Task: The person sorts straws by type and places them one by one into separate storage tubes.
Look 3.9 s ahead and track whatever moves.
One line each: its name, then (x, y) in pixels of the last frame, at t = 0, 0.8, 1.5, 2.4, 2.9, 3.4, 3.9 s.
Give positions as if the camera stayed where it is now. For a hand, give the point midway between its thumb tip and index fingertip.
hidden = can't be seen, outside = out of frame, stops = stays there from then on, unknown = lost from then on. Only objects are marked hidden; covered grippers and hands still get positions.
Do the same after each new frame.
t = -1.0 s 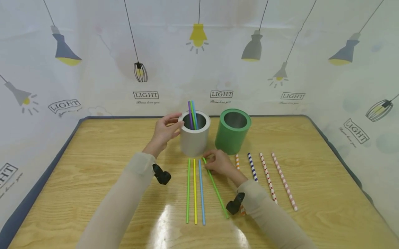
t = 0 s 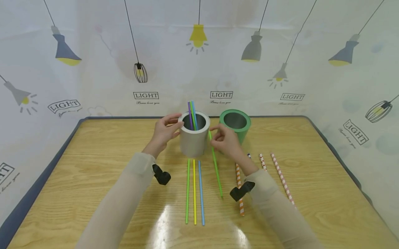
green plastic straw: (216, 165) (215, 129) (215, 96) (207, 108) (201, 115) (200, 117) (197, 116)
right hand: (211, 135) (216, 98) (222, 70) (209, 88) (201, 101) (200, 106) (197, 106)

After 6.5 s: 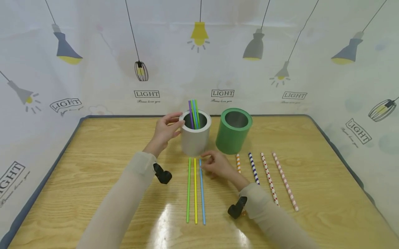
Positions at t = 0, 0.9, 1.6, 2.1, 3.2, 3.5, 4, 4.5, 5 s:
blue plastic straw: (202, 191) (208, 191) (212, 191) (213, 186) (214, 164) (215, 158) (213, 136) (211, 113) (211, 93)
right hand: (202, 160) (200, 163) (202, 164) (203, 160) (210, 136) (212, 129) (212, 108) (212, 86) (217, 68)

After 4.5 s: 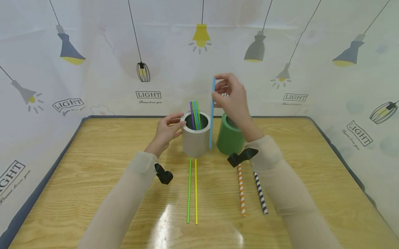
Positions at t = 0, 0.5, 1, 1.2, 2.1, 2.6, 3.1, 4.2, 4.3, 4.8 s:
blue plastic straw: (212, 114) (213, 94) (211, 102) (210, 105) (205, 115) (202, 116) stops
right hand: (214, 87) (219, 69) (215, 79) (213, 85) (205, 103) (202, 107) (201, 106) (210, 119) (210, 124) (207, 135)

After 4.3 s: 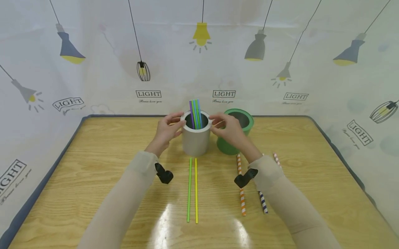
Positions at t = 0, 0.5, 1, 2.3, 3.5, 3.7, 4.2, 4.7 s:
yellow plastic straw: (196, 190) (196, 190) (196, 190) (196, 190) (205, 190) (205, 190) (209, 187) (212, 180)
right hand: (210, 123) (207, 135) (204, 148) (196, 162) (199, 163) (199, 164) (200, 162) (202, 155)

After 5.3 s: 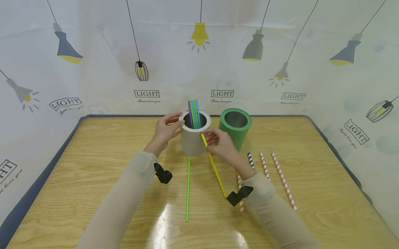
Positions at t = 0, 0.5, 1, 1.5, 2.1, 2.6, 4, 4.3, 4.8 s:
yellow plastic straw: (214, 166) (213, 153) (208, 131) (206, 108) (207, 93) (207, 105) (201, 114) stops
right hand: (204, 141) (203, 126) (201, 105) (205, 84) (212, 69) (208, 84) (201, 106) (199, 105) (201, 109)

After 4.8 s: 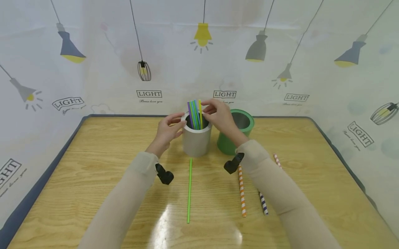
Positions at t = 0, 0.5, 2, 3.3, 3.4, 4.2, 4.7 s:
green plastic straw: (190, 190) (190, 190) (190, 190) (193, 189) (195, 189) (202, 190) (202, 181)
right hand: (203, 110) (206, 122) (194, 163) (191, 162) (191, 163) (193, 162) (196, 153)

